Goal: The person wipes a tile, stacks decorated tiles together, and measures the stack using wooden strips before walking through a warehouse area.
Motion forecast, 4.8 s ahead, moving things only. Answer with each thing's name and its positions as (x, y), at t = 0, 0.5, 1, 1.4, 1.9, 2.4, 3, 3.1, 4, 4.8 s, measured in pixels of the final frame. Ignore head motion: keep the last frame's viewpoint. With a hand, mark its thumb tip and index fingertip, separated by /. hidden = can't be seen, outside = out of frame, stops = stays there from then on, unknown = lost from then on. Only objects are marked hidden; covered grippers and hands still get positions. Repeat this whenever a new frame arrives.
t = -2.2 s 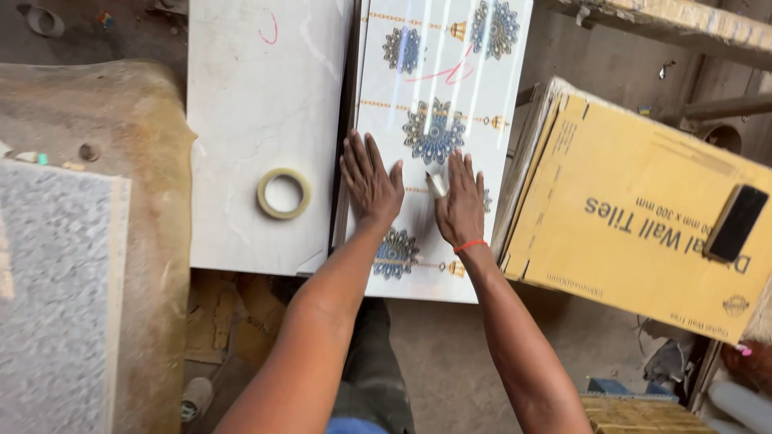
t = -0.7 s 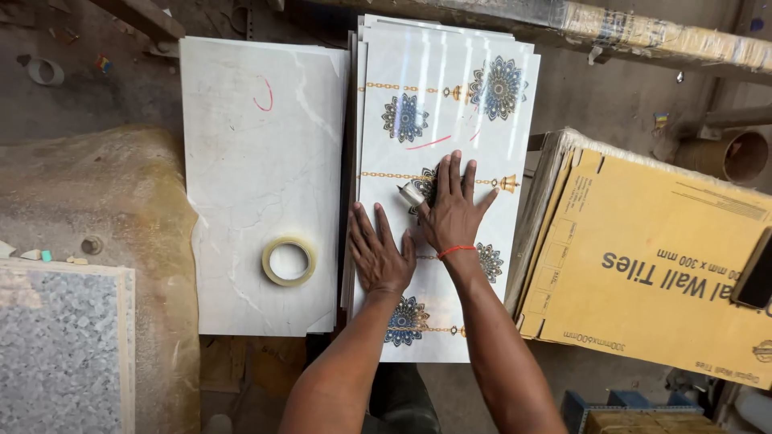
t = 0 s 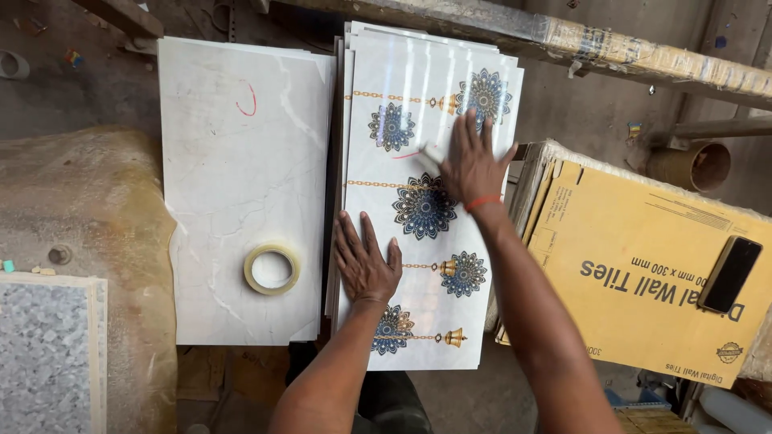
stack of white tiles with blue mandala pattern: (425, 201) (425, 201) (425, 201) (425, 201) (425, 217) (391, 308) outside outside outside outside
left hand: (392, 240)/(360, 212) (394, 243)/(360, 215) (392, 241)/(359, 213) (391, 241)/(358, 213) (372, 313)/(328, 289) (304, 386)/(314, 380) outside outside outside outside
right hand: (438, 159)/(462, 114) (453, 105)/(480, 70) (442, 157)/(467, 110) (452, 220)/(502, 194) (477, 323)/(487, 309) (478, 351)/(454, 333) (267, 431)/(272, 398) (211, 430)/(208, 410) (12, 318)/(27, 250) (50, 243)/(85, 220)

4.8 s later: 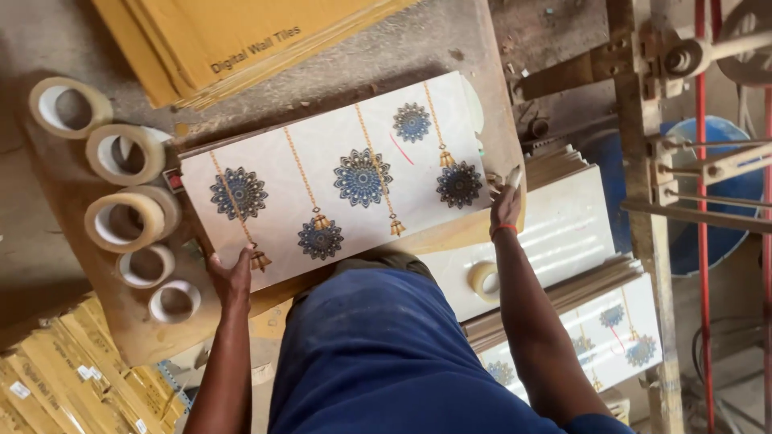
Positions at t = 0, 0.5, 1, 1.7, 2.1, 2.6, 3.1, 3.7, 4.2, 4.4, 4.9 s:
stack of white tiles with blue mandala pattern: (340, 181) (340, 180) (342, 185) (345, 183) (342, 188) (342, 189) (345, 186) (343, 190) (351, 199) (360, 215) (370, 231)
white broken tile shard: (474, 106) (474, 106) (474, 106) (471, 95) (470, 92) (476, 34) stops
left hand: (251, 247)/(214, 253) (240, 232)/(213, 235) (222, 191)/(190, 196) (215, 184)/(188, 196) (211, 180)/(182, 200) (207, 173)/(193, 201) (208, 168)/(196, 189) (201, 170)/(179, 197) (181, 209)/(171, 217) (170, 258)/(167, 250) (181, 329)/(169, 278)
right hand: (510, 176)/(506, 173) (509, 148)/(507, 139) (498, 118)/(490, 123) (480, 106)/(477, 106) (486, 104)/(486, 95) (458, 100)/(466, 96) (473, 79)/(470, 99) (480, 79)/(465, 95) (561, 105)/(538, 118) (626, 141)/(579, 143) (626, 191)/(574, 173)

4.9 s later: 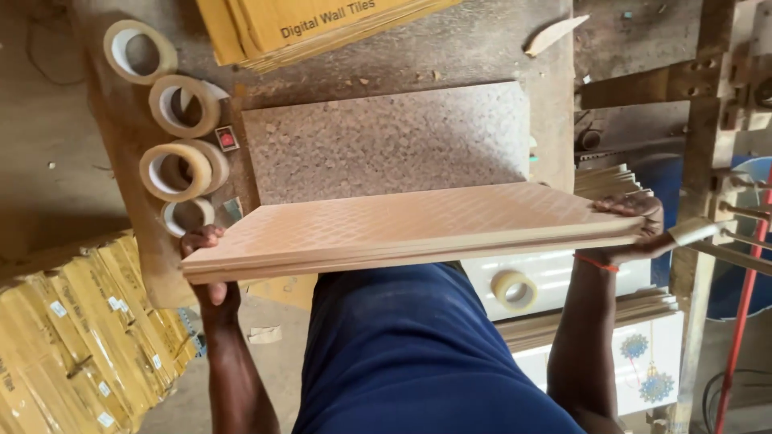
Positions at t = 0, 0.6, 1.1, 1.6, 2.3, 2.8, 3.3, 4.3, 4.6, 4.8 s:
stack of white tiles with blue mandala pattern: (408, 229) (410, 235) (419, 228) (390, 255) (392, 251) (396, 247) (445, 217) (434, 231) (429, 222) (416, 213)
left hand: (216, 296)/(209, 243) (220, 275)/(215, 260) (169, 263)/(208, 210) (142, 276)/(201, 212) (187, 258)/(207, 218) (189, 253)/(209, 221) (177, 252)/(196, 220) (179, 269)/(199, 226) (177, 258)/(201, 222) (161, 245)/(199, 217)
right hand: (685, 234)/(631, 205) (603, 173)/(554, 159) (587, 175)/(554, 174) unknown

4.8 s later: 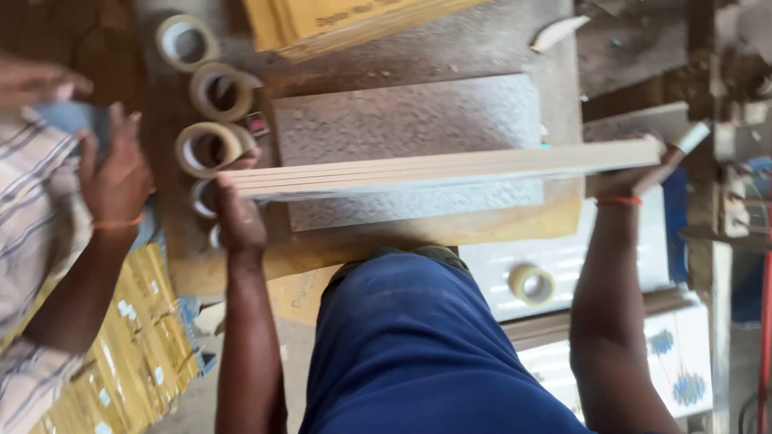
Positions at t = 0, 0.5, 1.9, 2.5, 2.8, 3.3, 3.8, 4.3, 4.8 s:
stack of white tiles with blue mandala pattern: (440, 171) (446, 144) (453, 176) (451, 194) (445, 196) (447, 200) (448, 197) stops
left hand: (220, 179)/(250, 164) (266, 143)/(313, 156) (336, 215)/(375, 210) (208, 210)/(238, 194) (204, 215)/(236, 193) (203, 219)/(243, 187) (204, 216)/(245, 185) (206, 206)/(246, 181) (206, 210)/(247, 187)
right hand: (687, 144)/(650, 141) (680, 118)/(654, 96) (690, 153)/(644, 152) (648, 164)/(626, 174) (639, 167)/(619, 181) (636, 170)/(615, 184) (659, 172)/(615, 185) (666, 168)/(619, 176) (664, 170)/(616, 178)

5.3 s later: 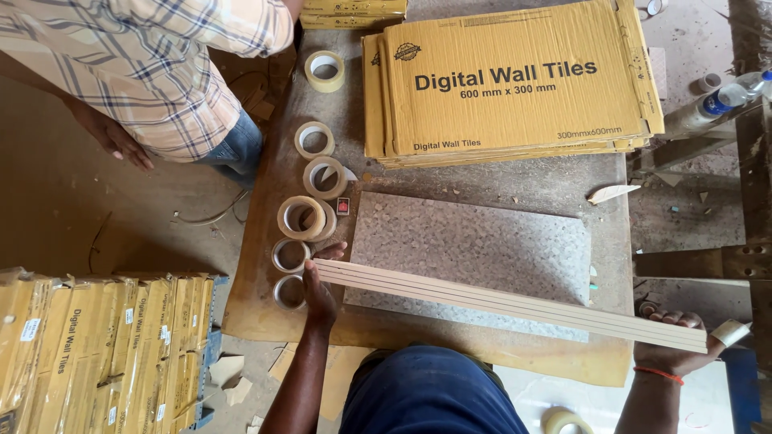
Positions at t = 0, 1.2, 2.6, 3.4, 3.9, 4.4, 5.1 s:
stack of white tiles with blue mandala pattern: (504, 304) (465, 302) (417, 413) outside outside outside outside
left hand: (303, 262)/(337, 254) (274, 269)/(317, 257) (314, 188)/(336, 203) outside outside outside outside
right hand: (737, 340)/(684, 335) (704, 336)/(664, 321) outside outside outside outside outside

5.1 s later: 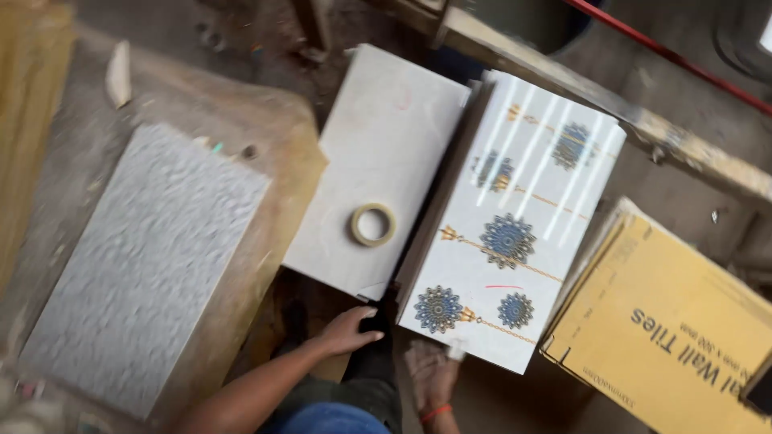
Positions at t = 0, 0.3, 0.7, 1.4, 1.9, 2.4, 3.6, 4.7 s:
roll of clear packing tape: (373, 224) (373, 224) (350, 217) (247, 206) (62, 173) (73, 181) stops
grey speckled tile: (147, 268) (147, 268) (147, 268) (147, 268) (147, 268) (159, 257) (291, 318) (400, 184)
left hand: (379, 331)/(370, 303) (215, 335)/(169, 342) (173, 350)/(137, 385) (143, 347)/(141, 372) (165, 369)/(146, 386) (161, 363)/(138, 382) (155, 396)/(161, 382) (349, 295)/(347, 305)
right hand: (454, 350)/(431, 338) (367, 271)/(374, 235) (337, 235)/(346, 210) (234, 233)/(232, 217) (70, 210)/(46, 177) (240, 182)/(257, 146) (444, 291)/(445, 281) (500, 82)/(501, 78)

